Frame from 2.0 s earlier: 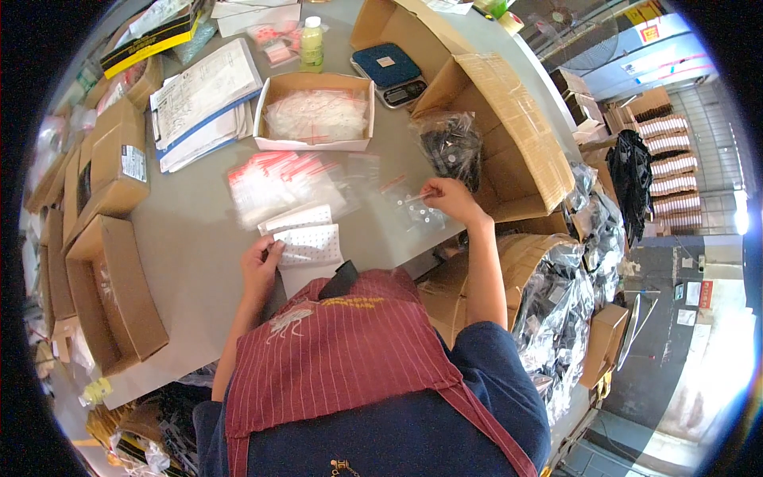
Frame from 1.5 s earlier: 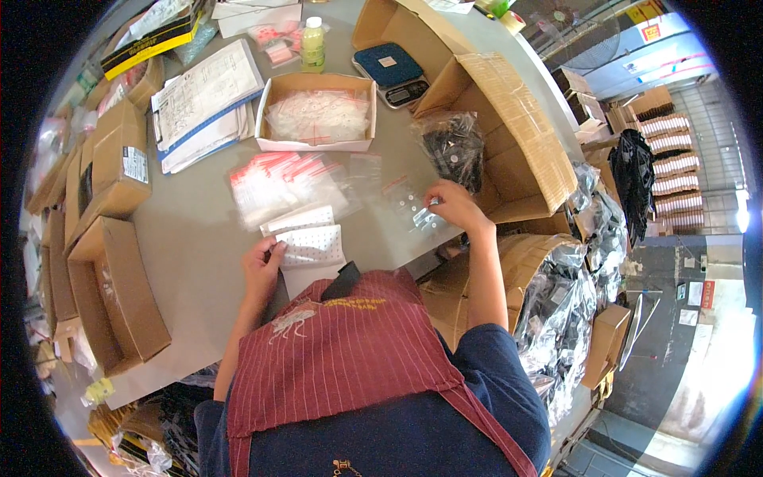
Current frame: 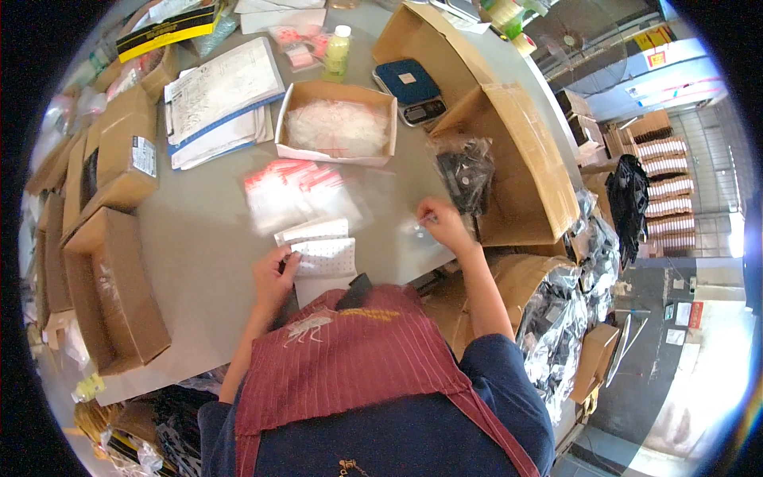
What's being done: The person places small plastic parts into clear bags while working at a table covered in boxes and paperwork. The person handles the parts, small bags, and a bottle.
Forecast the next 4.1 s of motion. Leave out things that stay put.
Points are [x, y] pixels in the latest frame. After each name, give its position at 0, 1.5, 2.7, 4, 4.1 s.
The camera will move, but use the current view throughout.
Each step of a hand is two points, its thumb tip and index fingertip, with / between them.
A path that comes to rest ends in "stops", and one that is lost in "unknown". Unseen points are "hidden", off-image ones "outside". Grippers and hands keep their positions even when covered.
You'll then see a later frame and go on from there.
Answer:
stack of white sticker sheets: [322, 255] [310, 257] [217, 242] [214, 234] [214, 234]
left hand: [296, 256]/[293, 253] [300, 264]/[296, 260] [211, 254]/[185, 238] [243, 263]/[223, 246] [244, 262]/[224, 245]
right hand: [423, 220]/[421, 214] [332, 259]/[325, 236] [377, 113]/[381, 103] outside outside

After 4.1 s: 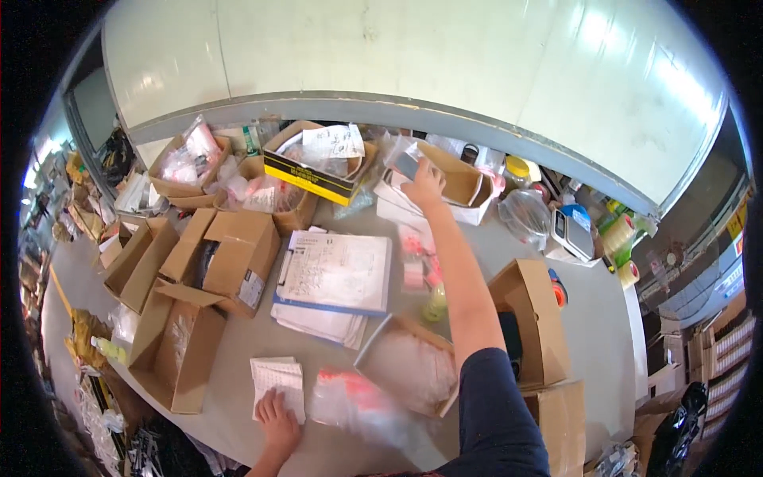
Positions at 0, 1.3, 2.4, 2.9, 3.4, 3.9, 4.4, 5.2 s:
plastic bottle of pale yellow drink: [435, 304] [435, 304] [435, 304] [435, 304] [435, 304] [444, 287] [241, 445] outside
white bottle cap: [446, 282] [446, 282] [446, 282] [446, 282] [446, 282] [451, 261] [247, 395] outside
left hand: [288, 416]/[280, 397] [285, 417]/[276, 398] [285, 418]/[277, 398] [284, 417]/[277, 397] [286, 414]/[276, 394] [290, 408]/[277, 391] [260, 460]/[220, 431] outside
right hand: [403, 188]/[420, 164] [382, 213]/[397, 187] [380, 206]/[399, 179] [355, 227]/[371, 197] [428, 295]/[460, 270] [433, 285]/[472, 263] [251, 444]/[255, 385] outside

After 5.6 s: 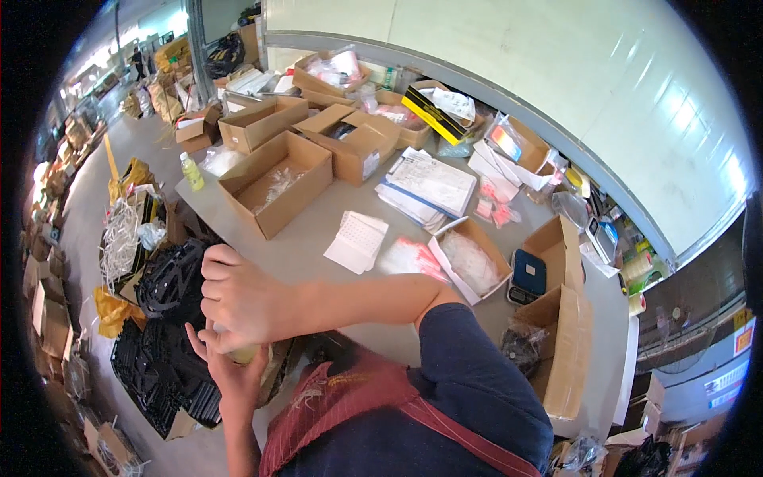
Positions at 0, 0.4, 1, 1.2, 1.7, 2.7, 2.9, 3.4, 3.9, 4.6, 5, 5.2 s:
plastic bottle of pale yellow drink: [243, 352] [278, 332] [277, 373] [264, 364] [231, 362] outside hidden hidden hidden hidden hidden hidden
white bottle cap: [243, 282] [250, 293] [271, 322] [262, 320] [410, 214] [492, 204] [480, 197] [472, 198] [447, 193] [416, 182] [385, 177] [388, 176]
left hand: [259, 338]/[225, 310] [282, 323]/[254, 288] [309, 404]/[315, 360] [303, 393]/[292, 335] [262, 371]/[213, 320] [112, 464]/outside unknown
right hand: [214, 331]/[228, 311] [237, 291]/[259, 283] [260, 354]/[263, 294] [265, 355]/[256, 293] [481, 296]/[376, 178] [532, 213]/[473, 195] [517, 198]/[464, 192] [503, 218]/[448, 174] [463, 192]/[440, 184] [436, 177]/[397, 173] [408, 176]/[379, 176] [403, 176]/[376, 176]

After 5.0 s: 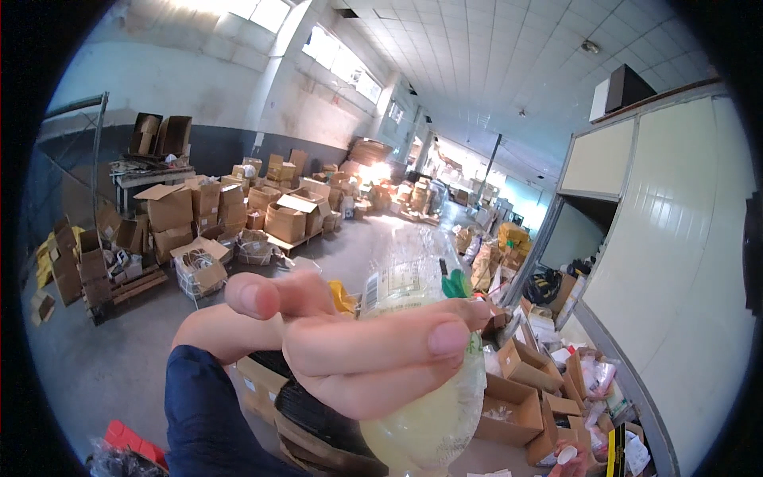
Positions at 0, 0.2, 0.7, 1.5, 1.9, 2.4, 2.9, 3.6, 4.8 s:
plastic bottle of pale yellow drink: [420, 352] [414, 357] [410, 355] [402, 430] [370, 334] [352, 304] [379, 368] [381, 359] [406, 317]
white bottle cap: [566, 454] [567, 455] [566, 458] [563, 463] [565, 461] [556, 466] [543, 465] [537, 455] hidden
left hand: [376, 418]/[408, 302] [374, 418]/[404, 308] [351, 425]/[374, 314] [409, 392]/[412, 379] [388, 344]/[396, 310] [362, 292]/[380, 274] [382, 370]/[393, 324] [391, 341]/[409, 361] [462, 466]/[486, 404]
right hand: [576, 461]/[564, 453] [574, 459]/[562, 451] [575, 460]/[560, 455] [573, 465]/[562, 449] [576, 463]/[559, 457] [569, 465]/[552, 463] [555, 464]/[540, 463] [544, 453]/[534, 451] [537, 449]/[527, 446]

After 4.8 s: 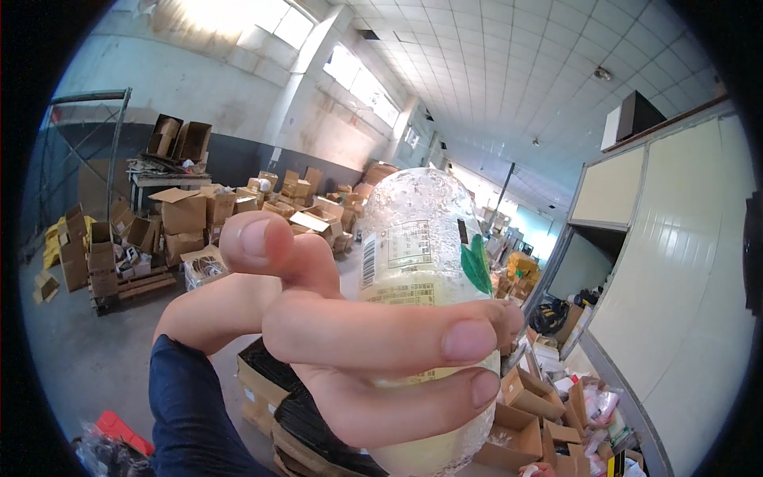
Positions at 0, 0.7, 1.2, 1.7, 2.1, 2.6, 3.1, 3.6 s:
plastic bottle of pale yellow drink: [424, 324] [464, 351] [420, 391] [409, 412] [405, 464] [402, 465] [393, 470] [409, 471]
white bottle cap: hidden hidden outside [503, 469] [457, 459] [439, 461] [425, 465] [444, 470]
left hand: [468, 463]/[493, 400] [507, 418]/[492, 385] [441, 366]/[448, 368] [409, 441]/[420, 403] outside/[413, 471] outside/[411, 475] outside/[405, 471] outside
right hand: [535, 470]/[525, 467] [526, 468]/[518, 466] [527, 475]/[518, 474] [500, 470]/[499, 465] [455, 470]/[462, 449] [442, 475]/[447, 454] [423, 470]/[431, 469] [441, 473]/[454, 470]

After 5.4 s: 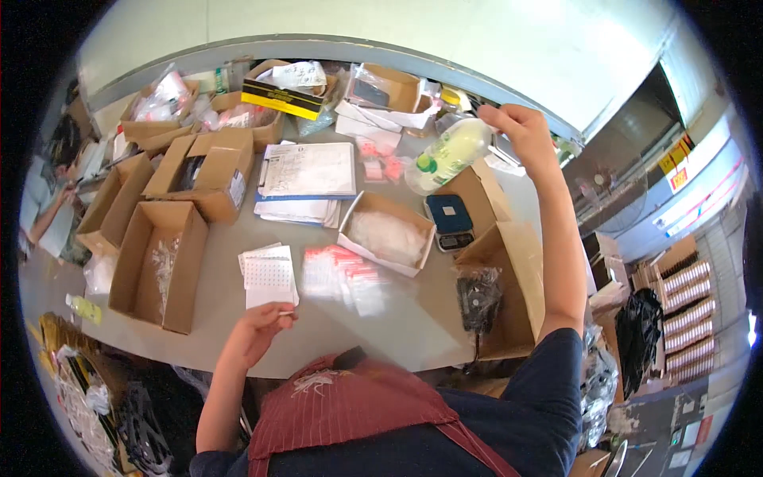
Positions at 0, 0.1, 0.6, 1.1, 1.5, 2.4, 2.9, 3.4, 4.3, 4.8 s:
plastic bottle of pale yellow drink: [449, 156] [439, 149] [423, 157] [402, 177] stops
white bottle cap: [490, 122] [480, 116] [428, 141] [408, 161] stops
left hand: [278, 309]/[292, 308] [264, 339]/[273, 329] [288, 384]/[290, 375] [286, 401]/[288, 394] [298, 406]/[291, 402] [337, 441]/[331, 434] [330, 450]/[328, 444] [309, 430]/[308, 424] [300, 402]/[297, 398] [286, 404]/[288, 407]
right hand: [480, 117]/[489, 134] [478, 105]/[479, 121] [419, 143]/[432, 136] [400, 163]/[413, 158] [389, 167]/[404, 163] [335, 401]/[326, 401] [345, 384]/[338, 391] [355, 390]/[345, 382] [303, 381]/[297, 346] [346, 363]/[336, 358]

